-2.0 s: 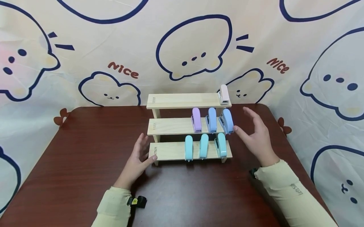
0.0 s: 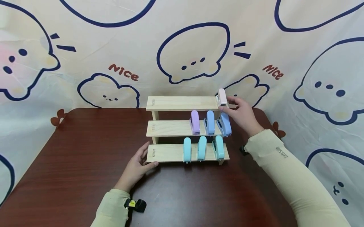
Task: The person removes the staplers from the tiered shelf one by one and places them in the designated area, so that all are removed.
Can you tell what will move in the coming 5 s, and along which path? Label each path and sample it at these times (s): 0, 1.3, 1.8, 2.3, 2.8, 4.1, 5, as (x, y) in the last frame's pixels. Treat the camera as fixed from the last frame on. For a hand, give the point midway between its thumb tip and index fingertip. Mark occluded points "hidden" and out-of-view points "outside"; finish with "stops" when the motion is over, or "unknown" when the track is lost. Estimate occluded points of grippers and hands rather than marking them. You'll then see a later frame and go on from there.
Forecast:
small pale pink stapler: (222, 97) (224, 96) (227, 98) (231, 99) (235, 101) (246, 107) (245, 115)
right hand: (219, 102) (220, 100) (223, 102) (227, 103) (230, 105) (242, 110) (243, 118)

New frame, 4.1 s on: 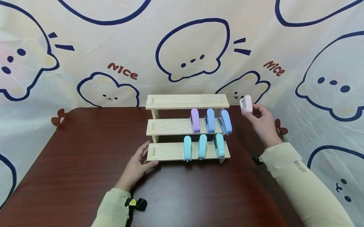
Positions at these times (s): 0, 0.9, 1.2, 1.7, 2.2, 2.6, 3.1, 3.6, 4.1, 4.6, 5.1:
small pale pink stapler: (246, 105) (246, 112) (247, 115) (247, 118) (247, 121) (247, 124) (247, 127) (247, 129) stops
right hand: (243, 107) (243, 116) (243, 118) (243, 122) (244, 125) (244, 128) (244, 131) (245, 133) (244, 134) (244, 134) (246, 130)

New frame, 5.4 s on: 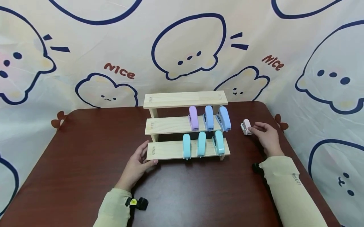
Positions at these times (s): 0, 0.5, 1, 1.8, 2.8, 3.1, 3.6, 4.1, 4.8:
blue stapler: (224, 119) (224, 119) (224, 119) (224, 119) (224, 118) (226, 119) (230, 120) (239, 121) (244, 129)
right hand: (249, 125) (248, 123) (244, 120) (224, 124) (224, 126) (226, 127) (232, 127) (240, 129) (243, 135)

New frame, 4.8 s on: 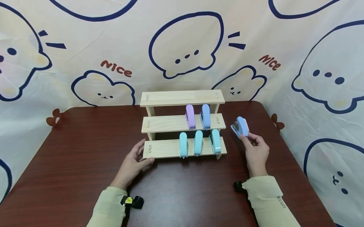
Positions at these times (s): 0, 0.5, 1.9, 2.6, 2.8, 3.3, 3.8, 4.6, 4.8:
blue stapler: (241, 128) (237, 134) (235, 138) (235, 138) (235, 138) (233, 143) stops
right hand: (240, 134) (237, 139) (232, 145) (232, 145) (232, 145) (235, 141) (234, 134) (221, 125) (217, 122)

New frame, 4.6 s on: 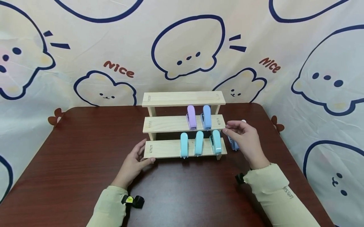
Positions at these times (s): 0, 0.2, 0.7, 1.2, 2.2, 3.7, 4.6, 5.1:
blue stapler: (206, 117) (206, 117) (206, 117) (206, 117) (207, 117) (229, 123) (242, 127) (245, 134)
right hand: (222, 126) (217, 123) (210, 119) (205, 116) (202, 113) (226, 118) (240, 124) (243, 131)

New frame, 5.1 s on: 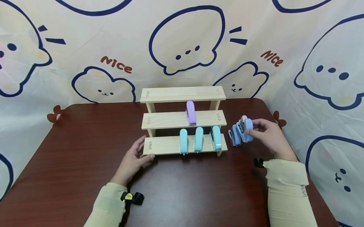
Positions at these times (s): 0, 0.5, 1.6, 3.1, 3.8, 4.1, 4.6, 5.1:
blue stapler: (246, 130) (250, 134) (251, 137) (249, 139) (249, 139) (249, 139) (249, 139) hidden
right hand: (244, 127) (249, 131) (249, 134) (253, 128) (247, 121) (240, 121) (233, 119) (219, 118)

